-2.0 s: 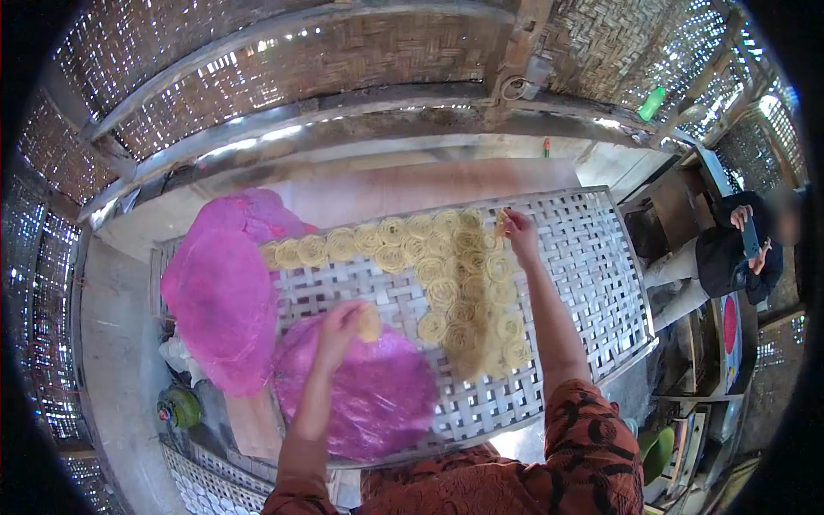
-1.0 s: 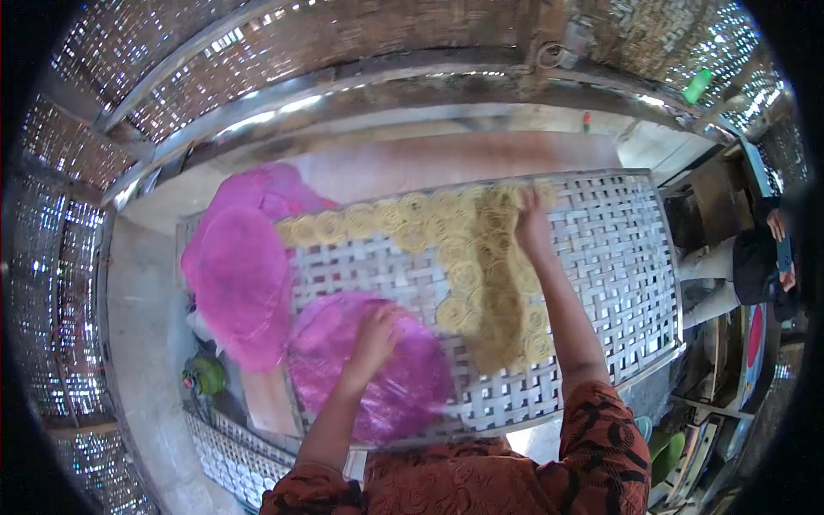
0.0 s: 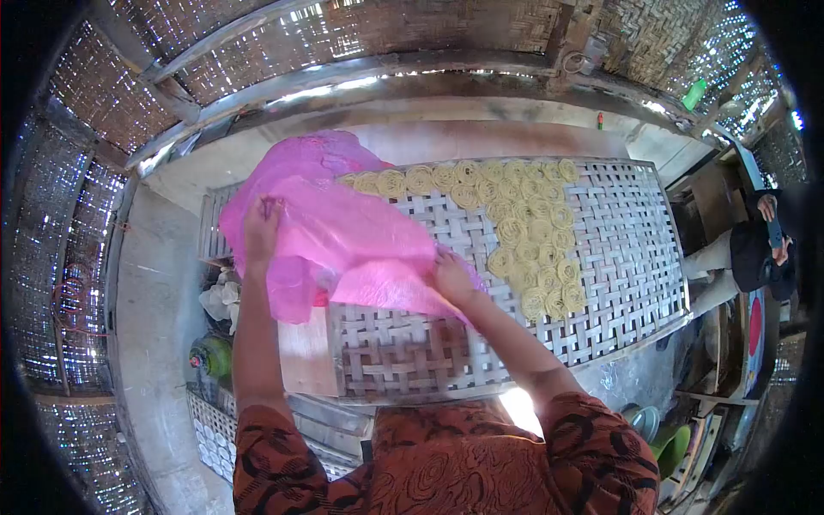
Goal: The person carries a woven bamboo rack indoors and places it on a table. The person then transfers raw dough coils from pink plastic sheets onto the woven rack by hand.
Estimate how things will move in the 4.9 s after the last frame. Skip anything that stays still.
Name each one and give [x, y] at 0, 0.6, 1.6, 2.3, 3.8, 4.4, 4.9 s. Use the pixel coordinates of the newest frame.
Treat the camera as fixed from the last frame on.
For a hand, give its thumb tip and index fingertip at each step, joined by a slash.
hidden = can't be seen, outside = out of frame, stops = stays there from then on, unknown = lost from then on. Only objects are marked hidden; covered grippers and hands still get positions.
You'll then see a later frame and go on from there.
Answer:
round pink plastic sheet: [354, 238] [298, 212] stops
round pink plastic sheet: [453, 286] [428, 297] [485, 287] stops
yellow dough coil: hidden hidden [545, 293] [648, 201] [642, 197] stops
yellow dough coil: hidden hidden [499, 269] [495, 277] [580, 212] stops
yellow dough coil: hidden hidden [505, 235] [505, 235] [501, 236] [591, 233] [583, 235]
yellow dough coil: hidden hidden [467, 241] [467, 241] [472, 244] [473, 249] [471, 268]
left hand: [283, 205]/[283, 201] [315, 231]/[298, 218] [460, 282]/[456, 262] [506, 285]/[504, 277] [470, 236]/[471, 221] [475, 242]/[474, 239] [475, 273]/[472, 271]
right hand: [429, 273]/[421, 255] [460, 305]/[467, 287] [538, 289]/[542, 285] [598, 226]/[595, 222] [506, 231]/[498, 223] [606, 227]/[603, 220] [524, 272]/[519, 261]

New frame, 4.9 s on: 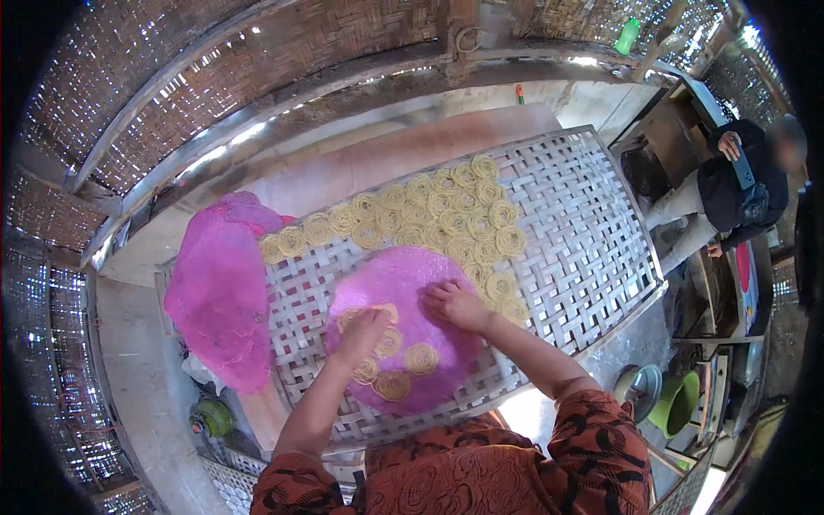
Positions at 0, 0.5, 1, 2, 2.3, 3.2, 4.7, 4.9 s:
round pink plastic sheet: [403, 330] [403, 330] [403, 330] [403, 330] [403, 330] [403, 330] [443, 322] [447, 323]
yellow dough coil: [385, 314] [420, 304] [500, 290] [531, 293] stops
yellow dough coil: [439, 303] [522, 274] [515, 266] [515, 266] [515, 266] hidden hidden hidden
yellow dough coil: [421, 359] [421, 359] [421, 362] [421, 367] [417, 372] [511, 297] hidden hidden
yellow dough coil: [388, 342] [388, 342] [388, 342] [389, 348] [393, 352] [417, 345] hidden hidden
yellow dough coil: [349, 322] [349, 322] [349, 322] [349, 322] [349, 322] [349, 322] [416, 332] [431, 312]
left hand: [385, 324]/[384, 320] [410, 295]/[411, 290] [490, 277]/[493, 274] [386, 344]/[385, 330] [388, 346]/[389, 338] [414, 339]/[413, 333] [401, 333]/[406, 326] [410, 332]/[413, 326]
right hand: [438, 311]/[432, 300] [533, 265]/[530, 259] [532, 279]/[527, 267] [424, 358]/[419, 346] [427, 366]/[427, 359] [496, 307]/[503, 277] [437, 316]/[432, 311] [432, 326]/[430, 319]

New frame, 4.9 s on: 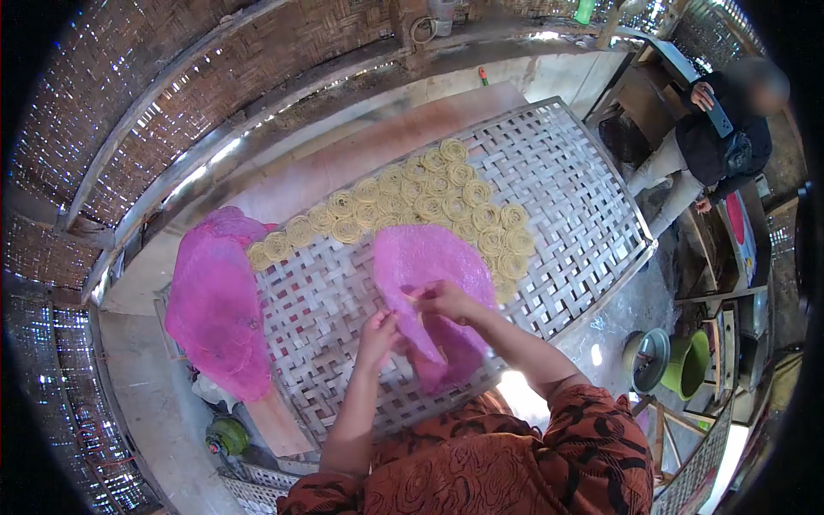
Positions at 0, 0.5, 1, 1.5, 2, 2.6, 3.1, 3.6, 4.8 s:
round pink plastic sheet: [435, 306] [404, 312] [404, 312] [404, 312] [404, 312] [404, 312] [406, 319] [272, 296] hidden
yellow dough coil: [413, 295] [501, 193] [501, 197] [501, 197] [501, 197] [501, 197] [501, 197] hidden hidden
yellow dough coil: [429, 361] [429, 361] [424, 365] [510, 295] [540, 235] [540, 234] hidden hidden hidden
yellow dough coil: [362, 364] [362, 364] [396, 368] [398, 373] [397, 374] [408, 346] [537, 198] [534, 208] hidden
left hand: [395, 316]/[399, 310] [381, 353]/[378, 336] [394, 366]/[394, 353] [395, 370]/[392, 360] [394, 372]/[394, 366] [404, 348]/[406, 337] [349, 284]/[335, 270] [208, 322]/[207, 321] [502, 353]/[480, 343]
right hand: [415, 307]/[412, 301] [514, 186]/[511, 180] [421, 368]/[406, 358] [522, 291]/[517, 279] [529, 245]/[528, 221] [427, 335]/[411, 332] [541, 191]/[540, 187] [552, 228]/[553, 217] [635, 507]/[641, 503]

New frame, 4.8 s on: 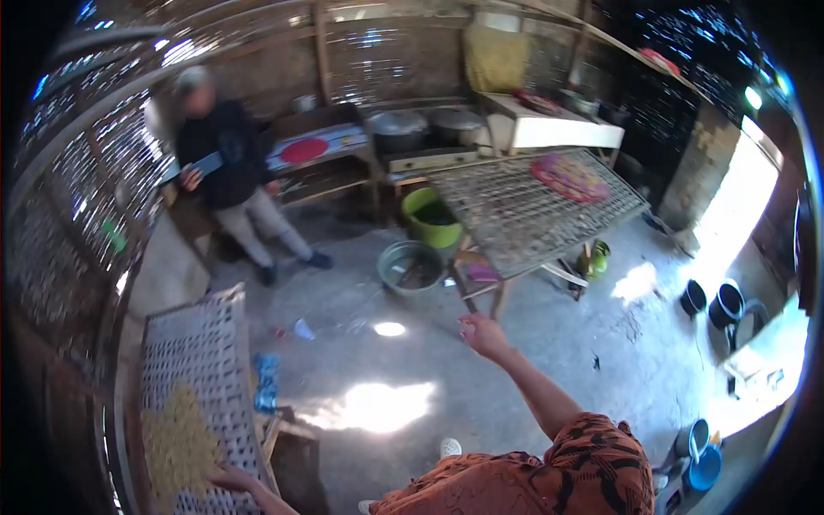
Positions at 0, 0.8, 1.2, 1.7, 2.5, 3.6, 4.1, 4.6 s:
stack of pink plastic sheets with dough coils: [569, 176] [569, 176] [569, 176] [572, 179] [577, 163] [580, 155] [561, 174] [566, 165]
left hand: [215, 462]/[204, 472] [529, 185]/[530, 183] [554, 168]/[550, 167] [545, 157]/[539, 159] [540, 146]/[540, 144] [558, 139]/[556, 141] [536, 165]/[526, 164] [539, 155]/[536, 156]
right hand: [463, 331]/[462, 320] [582, 210]/[581, 209] [606, 185]/[607, 188] [604, 180]/[605, 184] [612, 154]/[611, 154] [606, 152]/[604, 151] [588, 177]/[586, 178] [587, 151]/[583, 151]

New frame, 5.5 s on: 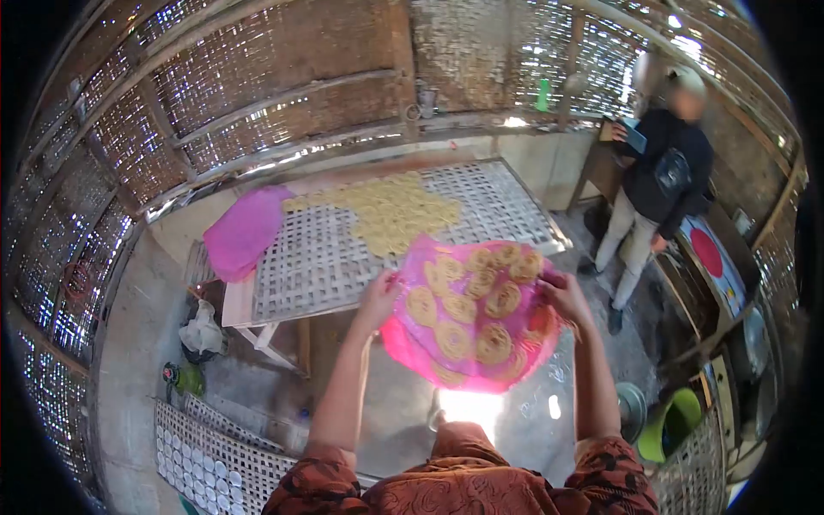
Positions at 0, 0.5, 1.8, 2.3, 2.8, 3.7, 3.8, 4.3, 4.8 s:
stack of pink plastic sheets with dough coils: [470, 313] [381, 244] [384, 250] stops
yellow dough coil: hidden [410, 202] [427, 168] hidden hidden hidden hidden hidden hidden
yellow dough coil: hidden hidden [382, 199] [414, 168] [421, 169] [424, 168] [424, 168] hidden hidden
yellow dough coil: hidden hidden [415, 215] [415, 215] [415, 215] [431, 162] stops
yellow dough coil: hidden hidden [386, 212] [386, 212] [386, 212] [398, 193] [399, 179] [442, 170] [439, 175]
left hand: [404, 281]/[403, 276] [330, 247]/[328, 243] [389, 200]/[385, 196] [411, 167]/[412, 168] [384, 204]/[384, 201] [397, 189]/[397, 190] [398, 177]/[398, 177] [411, 182]/[410, 180] [376, 221]/[380, 216]
right hand: [537, 281]/[530, 279] [417, 207]/[416, 206] [428, 167]/[427, 166] [422, 162]/[422, 162] [425, 173]/[424, 168] [430, 157]/[430, 158] [433, 163]/[434, 163] [442, 168]/[441, 170] [411, 210]/[404, 203]

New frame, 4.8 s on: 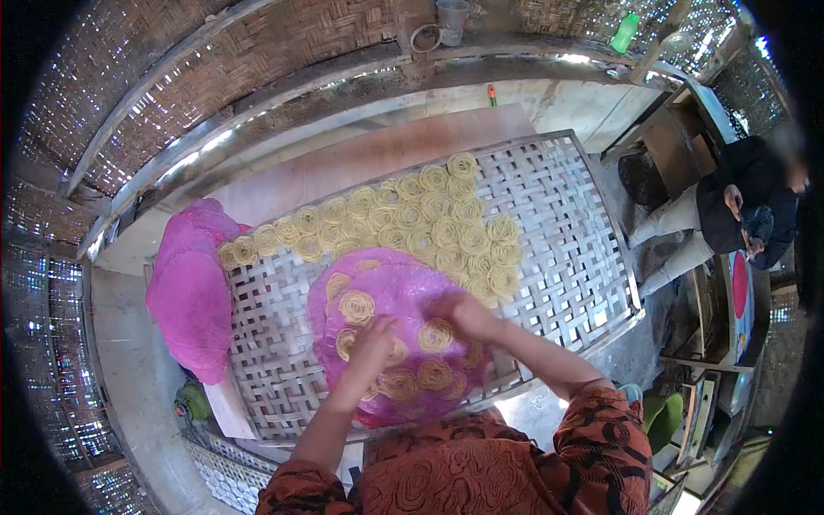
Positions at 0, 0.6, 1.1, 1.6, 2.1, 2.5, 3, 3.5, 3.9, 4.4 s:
yellow dough coil: [435, 336] [482, 248] hidden hidden hidden hidden hidden hidden hidden hidden
yellow dough coil: [393, 350] [397, 355] [462, 257] [486, 178] [483, 185] [483, 185] [483, 185] hidden hidden hidden
yellow dough coil: [357, 306] [357, 306] [357, 306] [355, 310] [354, 313] [372, 293] [487, 160] stops
yellow dough coil: [349, 344] [349, 344] [350, 345] [351, 345] [351, 346] [353, 346] [398, 347] [514, 259] [525, 268] [528, 269]
left hand: [389, 339]/[394, 322] [399, 358]/[395, 354] [466, 248]/[463, 245] [398, 249]/[394, 237] [346, 338]/[336, 324] [349, 341]/[341, 331] [390, 332]/[393, 329] [472, 280]/[472, 266] [415, 354]/[418, 339] [398, 389]/[398, 379]
right hand: [450, 315]/[436, 298] [494, 243]/[488, 238] [493, 206]/[489, 193] [495, 170]/[489, 166] [358, 309]/[343, 303] [384, 285]/[376, 282] [499, 160]/[499, 151] [528, 253]/[521, 248] [533, 275]/[541, 255] [436, 382]/[428, 368]

